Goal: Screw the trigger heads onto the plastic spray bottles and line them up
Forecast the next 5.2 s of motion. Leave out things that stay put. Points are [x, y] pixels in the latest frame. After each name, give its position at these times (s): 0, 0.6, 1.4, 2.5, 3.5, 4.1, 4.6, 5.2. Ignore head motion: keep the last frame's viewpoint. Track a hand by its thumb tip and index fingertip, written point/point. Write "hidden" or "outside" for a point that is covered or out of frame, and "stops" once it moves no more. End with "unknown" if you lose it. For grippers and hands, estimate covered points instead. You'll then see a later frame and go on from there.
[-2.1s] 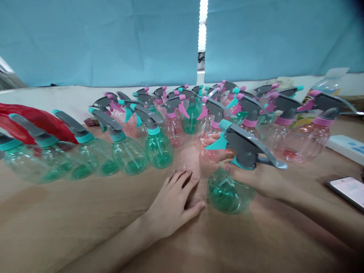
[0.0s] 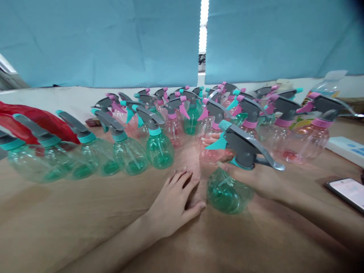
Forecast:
green spray bottle with grey trigger head: [235, 174] [235, 174] [238, 176] [233, 175] [196, 158] [187, 145] [185, 141] [187, 138]
left hand: [204, 206]/[201, 181] [204, 206]/[202, 180] [203, 205]/[202, 180] [204, 205]/[201, 180] [181, 217]/[182, 193] [180, 217]/[180, 193] [180, 215]/[181, 193] [180, 215]/[186, 198]
right hand: [219, 161]/[213, 160] [221, 161]/[220, 161] [229, 167]/[224, 164] [216, 175]/[219, 167] [194, 164]/[200, 149] [184, 146]/[192, 128] [187, 145]/[193, 128] [225, 142]/[229, 130]

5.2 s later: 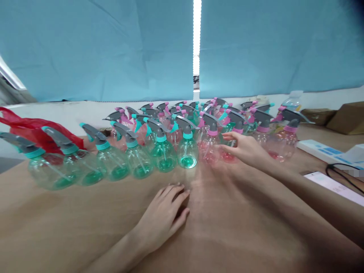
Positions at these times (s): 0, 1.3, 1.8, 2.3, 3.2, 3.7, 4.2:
pink spray bottle with grey trigger head: [210, 140] [228, 158] [240, 175] [248, 174] [237, 160] [237, 158] [237, 156]
left hand: [186, 209]/[190, 194] [217, 190]/[208, 167] [243, 208]/[224, 169] [242, 210]/[227, 170] [215, 204]/[211, 182] stops
right hand: [219, 145]/[222, 136] [223, 162]/[229, 157] [238, 176]/[229, 155] [232, 156]/[232, 151] [223, 148]/[223, 148] unknown

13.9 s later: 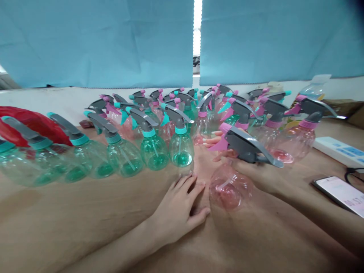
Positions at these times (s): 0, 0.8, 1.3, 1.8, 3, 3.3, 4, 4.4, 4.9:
pink spray bottle with grey trigger head: [234, 171] [235, 170] hidden hidden [213, 143] [209, 139] stops
pink spray bottle with grey trigger head: [241, 125] [241, 125] [241, 125] [241, 125] [241, 125] [241, 125] [241, 125] [241, 125] [244, 133]
left hand: [208, 212]/[205, 186] [208, 212]/[205, 186] [207, 209]/[205, 186] [208, 208]/[206, 185] [186, 209]/[185, 189] [186, 209]/[185, 189] [192, 195]/[193, 176] [193, 195]/[192, 178] [197, 197]/[203, 185]
right hand: [224, 161]/[218, 147] [231, 164]/[223, 158] unknown

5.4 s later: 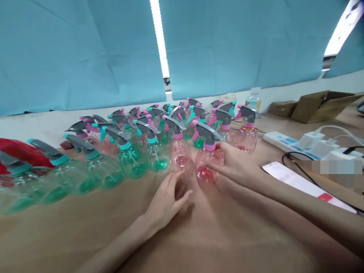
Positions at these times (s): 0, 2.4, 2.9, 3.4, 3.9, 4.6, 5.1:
pink spray bottle with grey trigger head: [209, 155] hidden [157, 166] [156, 167] [154, 166] [152, 165] [151, 163]
left hand: [190, 192]/[187, 174] [180, 214]/[180, 189] unknown

